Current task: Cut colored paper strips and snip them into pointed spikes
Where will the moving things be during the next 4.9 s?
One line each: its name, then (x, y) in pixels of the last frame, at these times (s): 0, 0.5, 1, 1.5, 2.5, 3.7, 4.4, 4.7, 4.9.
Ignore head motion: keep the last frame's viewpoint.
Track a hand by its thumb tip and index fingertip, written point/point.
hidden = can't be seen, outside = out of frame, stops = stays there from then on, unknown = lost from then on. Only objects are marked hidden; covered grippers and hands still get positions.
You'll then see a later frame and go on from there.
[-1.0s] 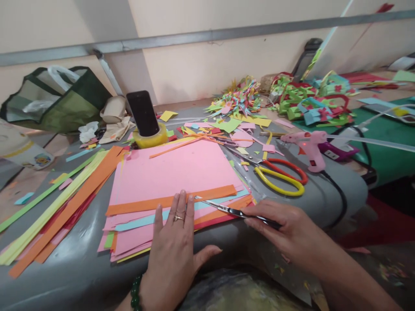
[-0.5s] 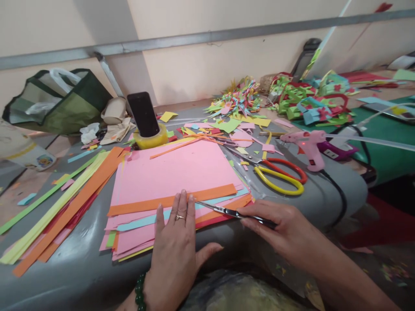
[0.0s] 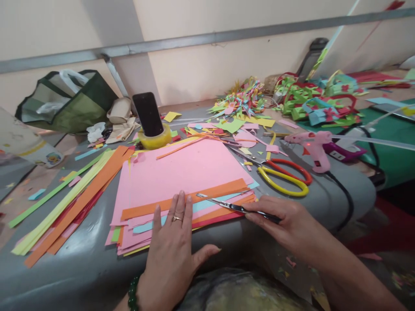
craft knife: (239, 208) (233, 214) (231, 213) (224, 213) (221, 215) (220, 214) (208, 217) (206, 216) (202, 216)
left hand: (214, 241)/(191, 199) (214, 240)/(192, 199) (202, 245)/(181, 202) (203, 246)/(181, 202) (204, 243)/(184, 202) (190, 248)/(169, 204) (187, 249)/(166, 205) (176, 251)/(154, 208) (178, 252)/(155, 209)
right hand: (252, 216)/(242, 211) (244, 220)/(234, 216) (243, 219)/(231, 214) (237, 219)/(226, 213) (232, 220)/(221, 215) (230, 219)/(221, 215) (219, 222)/(206, 214) (217, 221)/(206, 215) (214, 220)/(203, 215)

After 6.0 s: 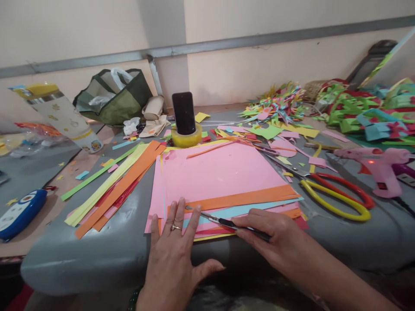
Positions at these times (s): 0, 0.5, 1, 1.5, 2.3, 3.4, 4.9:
craft knife: (227, 223) (232, 225) (226, 225) (221, 222) (215, 222) (211, 223) (242, 213)
left hand: (214, 256)/(200, 208) (202, 256)/(191, 210) (202, 256)/(192, 209) (197, 253)/(182, 210) (185, 252)/(178, 211) (182, 254)/(174, 208) (178, 246)/(167, 201)
right hand: (242, 229)/(230, 225) (242, 229)/(230, 225) (234, 229)/(223, 227) (232, 227)/(224, 226) (225, 227)/(218, 229) (221, 228)/(213, 227) (257, 219)/(249, 213)

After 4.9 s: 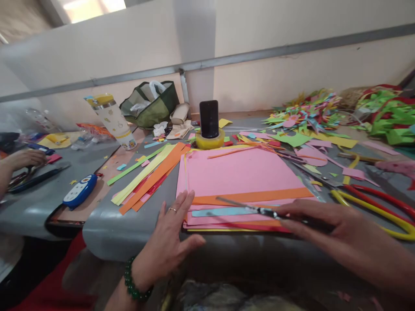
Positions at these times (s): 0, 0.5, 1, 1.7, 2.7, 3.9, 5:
craft knife: (266, 212) (252, 169) (259, 168) (259, 168) (259, 168) hidden (251, 164)
thin orange paper strip: (250, 205) (250, 205) (255, 203) (241, 142) (247, 153) (231, 145) (224, 149)
left hand: (203, 234)/(194, 194) (213, 205)/(209, 206) (212, 206)/(212, 211) (235, 148)/(231, 146) (256, 155)/(251, 151) (236, 138)/(229, 134) (229, 131)/(221, 127)
right hand: (281, 217)/(272, 212) (268, 175)/(259, 171) (252, 217)/(248, 205) (254, 147)/(255, 148) (248, 137)/(245, 134) (231, 165)/(232, 159) (252, 169)/(251, 166)

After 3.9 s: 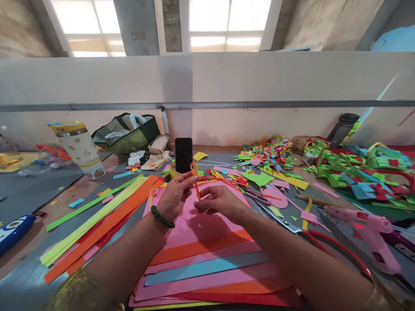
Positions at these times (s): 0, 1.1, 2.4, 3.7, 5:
craft knife: hidden (215, 205) (220, 190) (218, 199) (232, 213)
thin orange paper strip: (196, 185) (187, 190) (184, 202) (185, 192) (188, 209)
left hand: (200, 178)/(196, 173) (193, 172)/(188, 165) (200, 182)/(197, 172) (192, 176)/(184, 163) (185, 164)/(189, 165)
right hand: (196, 206)/(198, 198) (216, 211)/(217, 207) (219, 191)/(217, 194) (218, 200)/(221, 207) (192, 179)/(189, 180)

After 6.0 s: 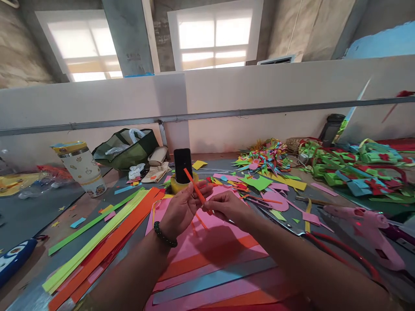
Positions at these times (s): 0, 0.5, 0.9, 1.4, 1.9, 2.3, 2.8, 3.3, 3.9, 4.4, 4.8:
craft knife: (232, 221) (232, 221) (232, 221) (232, 221) (232, 221) (227, 217) (226, 198) (229, 208) (221, 202) (231, 206) (232, 229)
thin orange paper strip: (197, 190) (206, 204) (213, 214) (214, 203) (212, 182) (193, 182) (198, 224) (199, 231) (190, 229) (191, 221) (203, 228)
left hand: (196, 181)/(206, 182) (211, 193)/(219, 203) (221, 200)/(227, 217) (222, 208)/(229, 220) (198, 187)/(199, 189) (180, 177)/(179, 178) (198, 196)/(198, 185) (205, 203)/(195, 178) (203, 201)/(203, 205) (196, 195)/(193, 201) (195, 196)/(191, 186)
right hand: (202, 204)/(205, 213) (208, 190)/(212, 195) (211, 187)/(213, 196) (218, 180)/(217, 186) (227, 171)/(227, 176) (211, 209)/(216, 209) (219, 200)/(221, 197) (221, 210)/(223, 209) (213, 204)/(214, 203) (220, 206)/(223, 206) (242, 193)/(245, 194)

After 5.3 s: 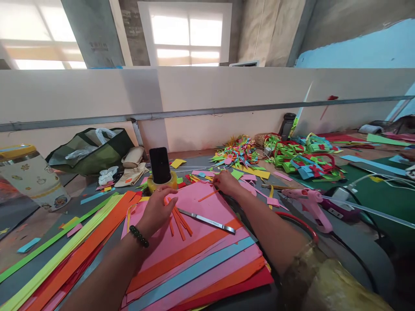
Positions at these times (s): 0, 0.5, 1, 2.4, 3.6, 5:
thin orange paper strip: hidden (201, 191) (190, 178) (178, 203) (186, 230) (188, 198)
left hand: (178, 198)/(180, 194) (178, 196)/(180, 197) (187, 194)/(189, 194) (173, 185)/(177, 186) (195, 206)/(199, 212) (192, 205)/(194, 209)
right hand: (213, 182)/(214, 178) (217, 194)/(216, 193) (195, 188)/(198, 191) (191, 196)/(184, 195) (183, 194)/(188, 202) (193, 172)/(191, 180)

